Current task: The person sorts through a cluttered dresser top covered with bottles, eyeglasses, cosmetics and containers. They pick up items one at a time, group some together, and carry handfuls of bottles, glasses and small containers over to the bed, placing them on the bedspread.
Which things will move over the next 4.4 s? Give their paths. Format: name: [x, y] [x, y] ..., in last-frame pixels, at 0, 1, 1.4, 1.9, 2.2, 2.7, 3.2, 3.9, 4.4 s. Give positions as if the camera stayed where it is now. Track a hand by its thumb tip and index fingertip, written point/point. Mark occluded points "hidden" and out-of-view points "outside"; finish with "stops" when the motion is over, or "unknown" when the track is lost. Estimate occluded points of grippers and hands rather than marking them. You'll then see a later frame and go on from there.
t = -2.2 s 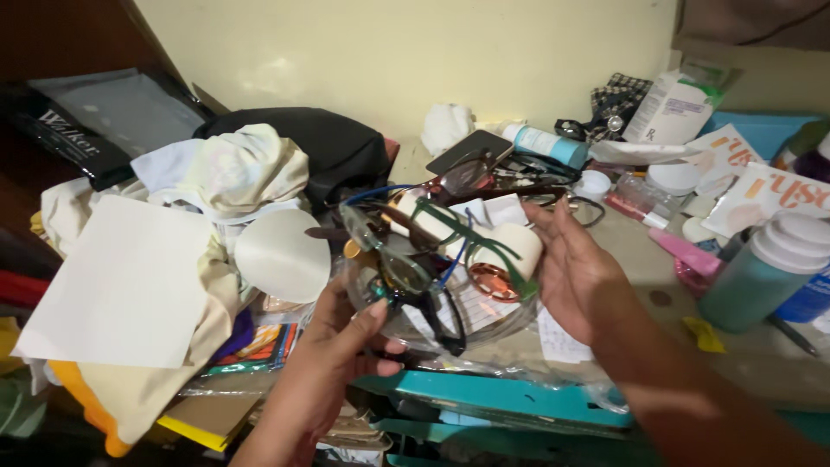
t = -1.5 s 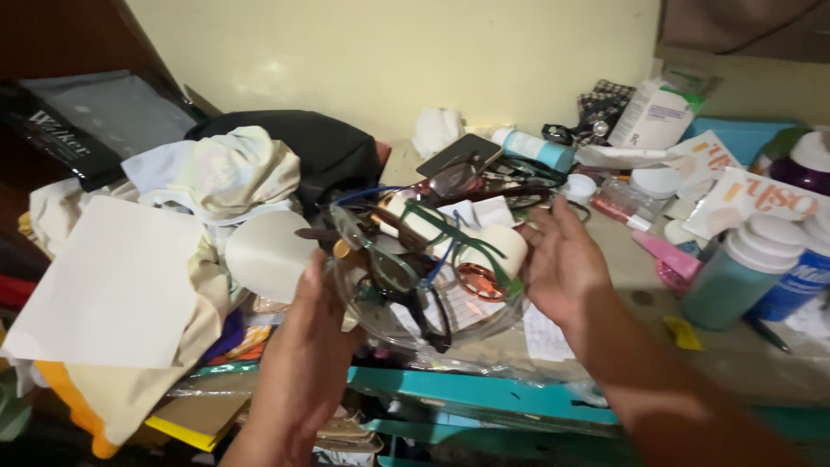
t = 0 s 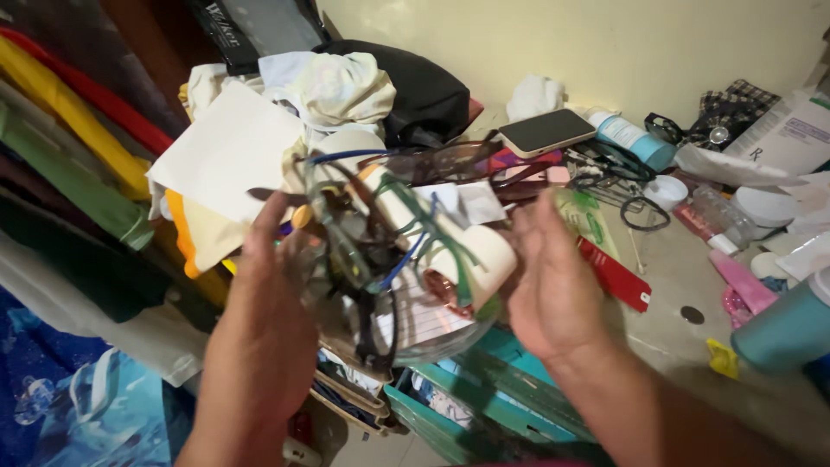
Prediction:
clear bowl filled with eyeglasses and small items: [399, 253] outside outside outside outside outside outside outside outside
left hand: [243, 241]/[293, 197] outside outside outside outside outside outside outside outside
right hand: [555, 192]/[496, 184] [115, 359]/[99, 363] outside outside outside outside outside outside outside

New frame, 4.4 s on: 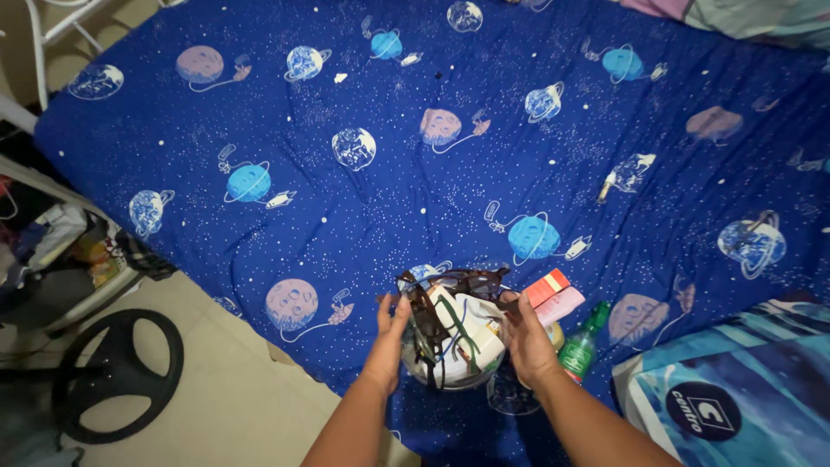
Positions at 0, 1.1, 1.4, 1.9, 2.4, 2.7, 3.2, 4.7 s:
clear bowl filled with eyeglasses and small items: [451, 331] [469, 340] [478, 344] [568, 422] hidden hidden hidden hidden
left hand: [402, 301]/[390, 296] [436, 324]/[405, 320] [461, 348]/[440, 320] [803, 462]/[761, 386] unknown
right hand: [525, 294]/[499, 293] [542, 297]/[522, 303] [579, 329]/[562, 331] outside unknown

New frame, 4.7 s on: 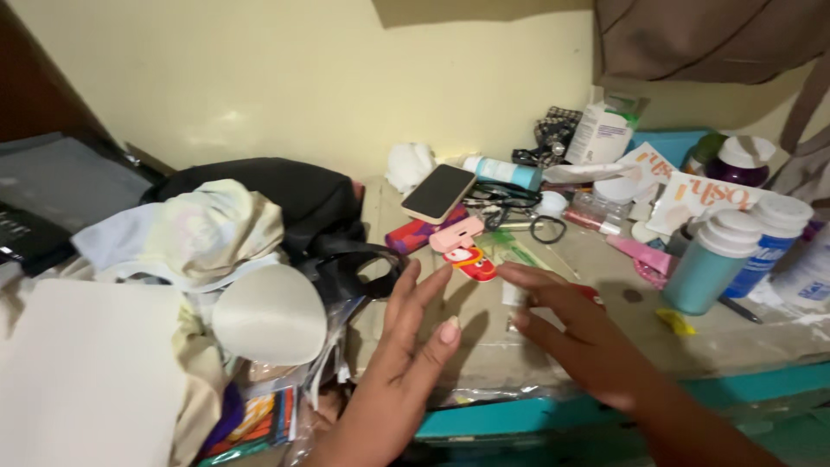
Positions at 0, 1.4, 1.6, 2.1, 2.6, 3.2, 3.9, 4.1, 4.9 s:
smartphone in a pale case: [438, 192] [438, 192] [438, 192] [437, 192] [443, 196] [471, 304] [485, 300] [486, 295] [511, 289]
left hand: [451, 331]/[448, 275] [493, 277]/[495, 252] [475, 277]/[477, 251] [450, 280]/[451, 256] [406, 283]/[393, 251] [445, 317]/[440, 279] [455, 311]/[456, 287] [468, 327]/[453, 291] [475, 333]/[458, 278]
right hand: [521, 321]/[505, 278] [493, 200]/[485, 200] [465, 196]/[457, 191] [460, 184]/[456, 182] [471, 186]/[469, 180] [535, 282]/[525, 278] [542, 290]/[526, 278] [539, 279]/[535, 266] [534, 212]/[525, 208]

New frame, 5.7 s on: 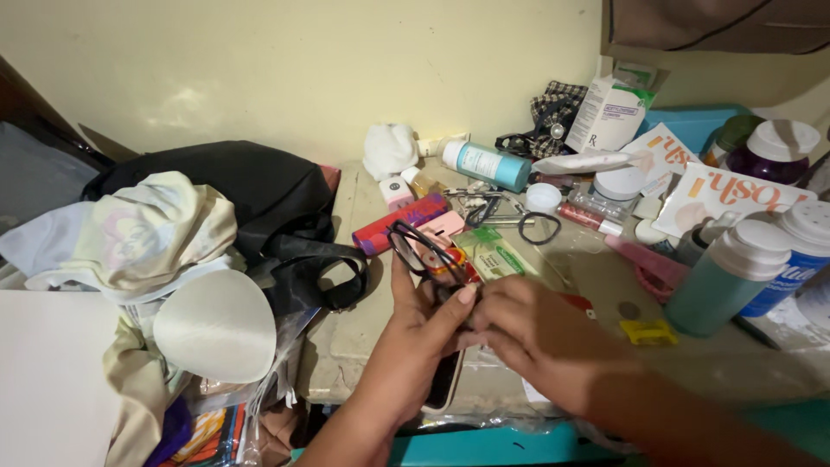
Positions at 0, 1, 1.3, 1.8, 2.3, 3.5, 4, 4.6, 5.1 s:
black-framed eyeglasses: [431, 263] [426, 298] [424, 295] [457, 298] [442, 312] [423, 315] [425, 313] [420, 321] [399, 331]
dark-framed eyeglasses: [517, 144] [506, 139] [520, 132] [489, 255] [445, 303] [430, 310] [434, 309] [428, 317] [402, 327]
slim silver tube: [502, 219] [502, 219] [502, 219] [502, 219] [502, 219] [516, 220] [466, 283] [465, 322] [438, 318]
black hair tie: [538, 227] [538, 227] [538, 227] [538, 227] [538, 227] hidden [505, 334] [507, 300] [458, 305]
left hand: [462, 295]/[413, 238] [420, 305]/[425, 262] [411, 295]/[427, 267] [426, 276]/[465, 277] [440, 308]/[452, 271] [424, 296]/[448, 288] [436, 292]/[455, 284] [445, 303]/[472, 295] [414, 300]/[439, 298]
right hand: [482, 347]/[479, 329] [503, 173]/[501, 151] [519, 161]/[519, 130] [527, 336]/[513, 311] [507, 372]/[480, 352] [524, 230]/[529, 213] [482, 308]/[477, 288] [503, 278]/[485, 272] [454, 252]/[442, 243]

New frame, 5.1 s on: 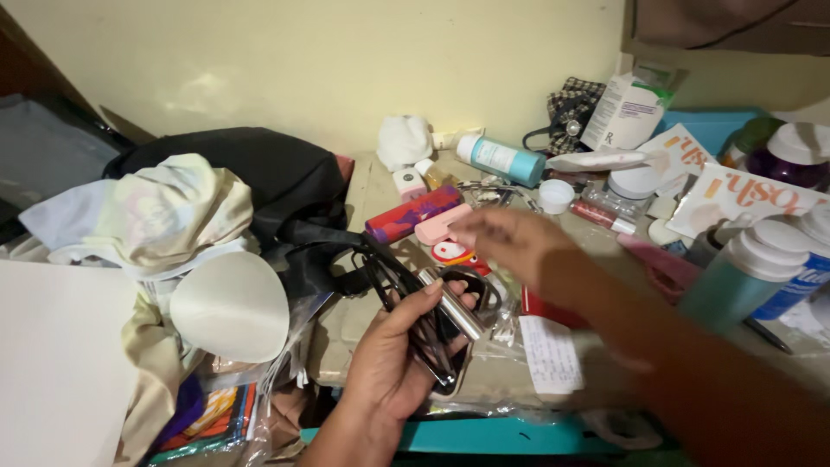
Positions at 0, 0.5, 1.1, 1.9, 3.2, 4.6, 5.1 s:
black-framed eyeglasses: [412, 315] [400, 320] [384, 322] [398, 311] [352, 304] [374, 329] [400, 325]
dark-framed eyeglasses: [416, 311] [405, 316] [389, 318] [403, 307] [358, 300] [380, 325] [405, 322]
slim silver tube: [451, 305] [439, 311] [427, 315] [441, 297] [399, 308] [421, 319] [448, 320]
black hair tie: [472, 293] [456, 295] [444, 299] [447, 284] hidden hidden hidden
red and purple patterned tube: [412, 214] [404, 218] [393, 208] [483, 203] [394, 236] stops
pink mini power bank: [441, 224] [441, 224] [441, 224] [441, 224] [441, 224] [438, 209] [497, 190]
left hand: [428, 287]/[452, 286] [417, 295]/[439, 292] [403, 299]/[426, 295] [415, 287]/[415, 264] [380, 308]/[371, 276] [397, 314]/[396, 282] [410, 304]/[418, 282]
right hand: [469, 241]/[457, 233] [408, 238]/[418, 192] [396, 232]/[393, 194] [495, 164]/[473, 164] [386, 238]/[376, 205] [443, 226]/[442, 193] [522, 168]/[484, 151]

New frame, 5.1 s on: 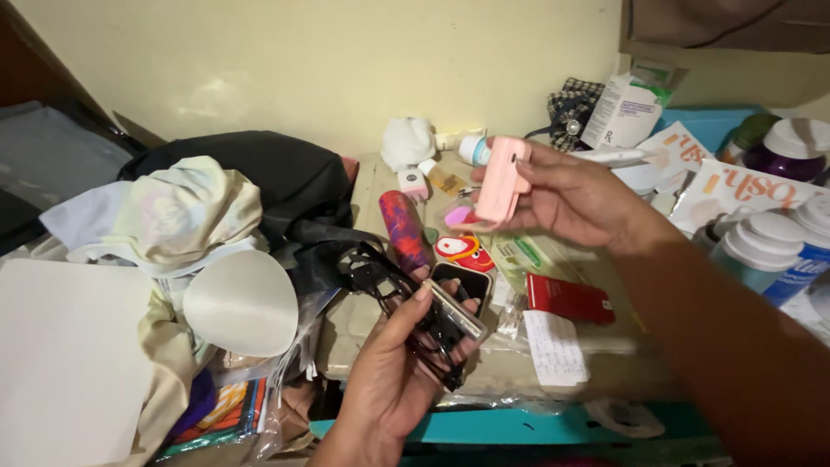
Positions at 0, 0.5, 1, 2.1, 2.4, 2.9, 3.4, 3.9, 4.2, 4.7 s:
black-framed eyeglasses: [409, 315] [412, 317] [428, 321] [507, 321] [528, 322] [545, 323] [481, 424] outside outside hidden
dark-framed eyeglasses: [414, 313] [420, 313] [436, 318] [514, 319] [535, 319] [551, 320] [486, 417] outside outside hidden
slim silver tube: [455, 310] [461, 309] [481, 318] [577, 365] [602, 365] [628, 360] outside outside outside hidden
pink mini power bank: [502, 180] [536, 226] [597, 205] [643, 299] [687, 298] [761, 308] outside hidden hidden hidden
teal bottle with a wide white cap: [755, 256] [755, 256] [755, 256] [755, 256] [749, 270] [780, 285] [811, 388] outside outside outside
left hand: [419, 294]/[425, 274] [383, 277]/[418, 265] [403, 278]/[441, 272] [525, 296]/[553, 288] [547, 297]/[574, 288] [567, 297]/[579, 279] [515, 413]/[498, 333] outside unknown
right hand: [525, 163]/[488, 147] [542, 208]/[504, 183] [581, 222]/[597, 161] [741, 261]/[790, 208] [733, 283]/[783, 216] [748, 312]/[805, 240] [777, 438]/[785, 318] outside outside outside

